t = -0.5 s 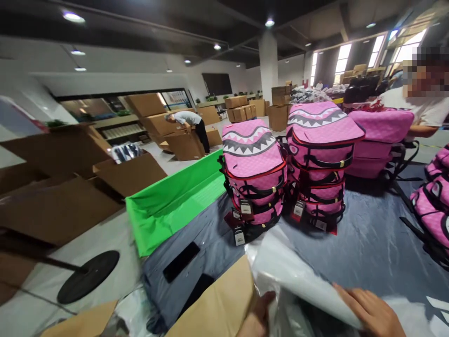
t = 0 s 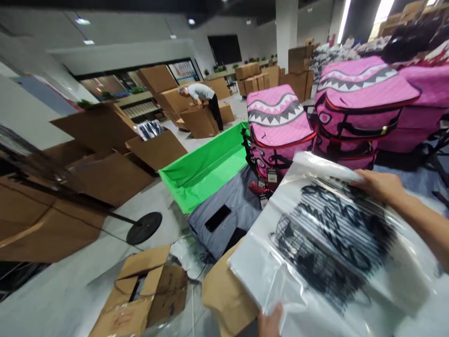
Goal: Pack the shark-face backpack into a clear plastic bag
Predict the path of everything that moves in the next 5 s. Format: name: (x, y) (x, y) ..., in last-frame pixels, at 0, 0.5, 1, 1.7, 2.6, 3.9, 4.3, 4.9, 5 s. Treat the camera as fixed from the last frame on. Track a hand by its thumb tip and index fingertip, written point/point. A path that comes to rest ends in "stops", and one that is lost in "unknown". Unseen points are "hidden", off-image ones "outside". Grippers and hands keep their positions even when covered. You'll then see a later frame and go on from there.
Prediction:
stack of clear printed plastic bags: (330, 253) (310, 263) (308, 256) (308, 258) stops
right hand: (351, 181)/(353, 175) outside outside unknown

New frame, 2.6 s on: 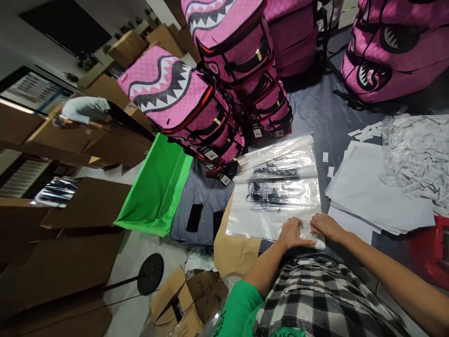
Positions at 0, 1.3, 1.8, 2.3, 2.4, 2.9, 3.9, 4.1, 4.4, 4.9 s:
left hand: (310, 239)/(302, 227) (292, 221)/(294, 211) (307, 243)/(303, 228) (290, 225)/(296, 220) (293, 225)/(297, 221) (292, 221)/(295, 224) (296, 217)/(291, 224) (296, 217)/(292, 225) (297, 221)/(292, 227) (308, 264)/(303, 256)
right hand: (311, 229)/(312, 230) (312, 232)/(314, 231) (307, 225)/(310, 228) (313, 231)/(316, 234) (311, 229)/(314, 232) (313, 236)/(315, 234) (309, 225)/(309, 225) (310, 226)/(303, 220) (310, 224)/(306, 221) (333, 214)/(334, 216)

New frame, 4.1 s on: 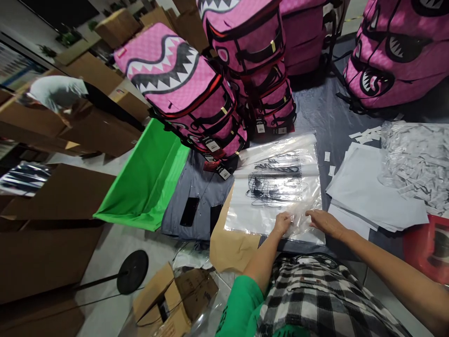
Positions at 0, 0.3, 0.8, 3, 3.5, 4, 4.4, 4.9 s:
stack of clear printed plastic bags: (275, 189) (276, 189) (276, 189) (280, 177) (296, 179) (298, 182) (288, 187) (286, 194)
left hand: (296, 214)/(291, 221) (298, 217)/(292, 223) (308, 258)/(303, 251) (247, 211)/(240, 218) (256, 206)/(255, 210) (263, 203)/(257, 203) (241, 212)/(237, 211) (236, 187)/(235, 188)
right hand: (311, 222)/(304, 216) (311, 220)/(306, 218) (335, 211)/(335, 213) unknown

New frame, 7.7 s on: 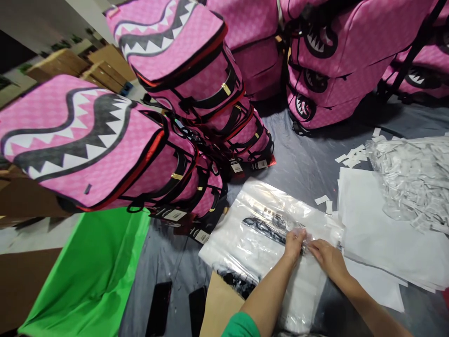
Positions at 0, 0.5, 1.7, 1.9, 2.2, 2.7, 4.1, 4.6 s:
right hand: (309, 243)/(310, 247) (322, 248)/(315, 241) (328, 237)/(323, 238) (330, 246)/(324, 240) (333, 235)/(327, 230) (331, 249)/(326, 243) (330, 249)/(322, 247) (332, 235)/(325, 233)

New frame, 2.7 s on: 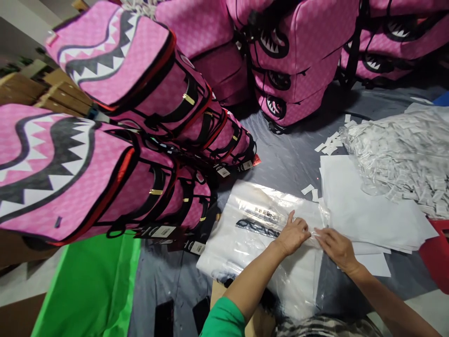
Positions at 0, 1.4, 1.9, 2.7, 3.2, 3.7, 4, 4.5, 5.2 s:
left hand: (306, 235)/(306, 237) (308, 234)/(306, 235) (305, 234)/(309, 231) (307, 231)/(312, 229) (308, 235)/(306, 236) (309, 230)/(308, 231) (304, 231)/(311, 225) (307, 233)/(308, 234) (307, 232)/(306, 234)
right hand: (320, 233)/(315, 229) (318, 233)/(311, 233) (319, 220)/(314, 220) (321, 219)/(316, 221) (324, 221)/(321, 215) (319, 230)/(314, 230) (323, 217)/(318, 213) (320, 229)/(316, 225) (318, 234)/(313, 236)

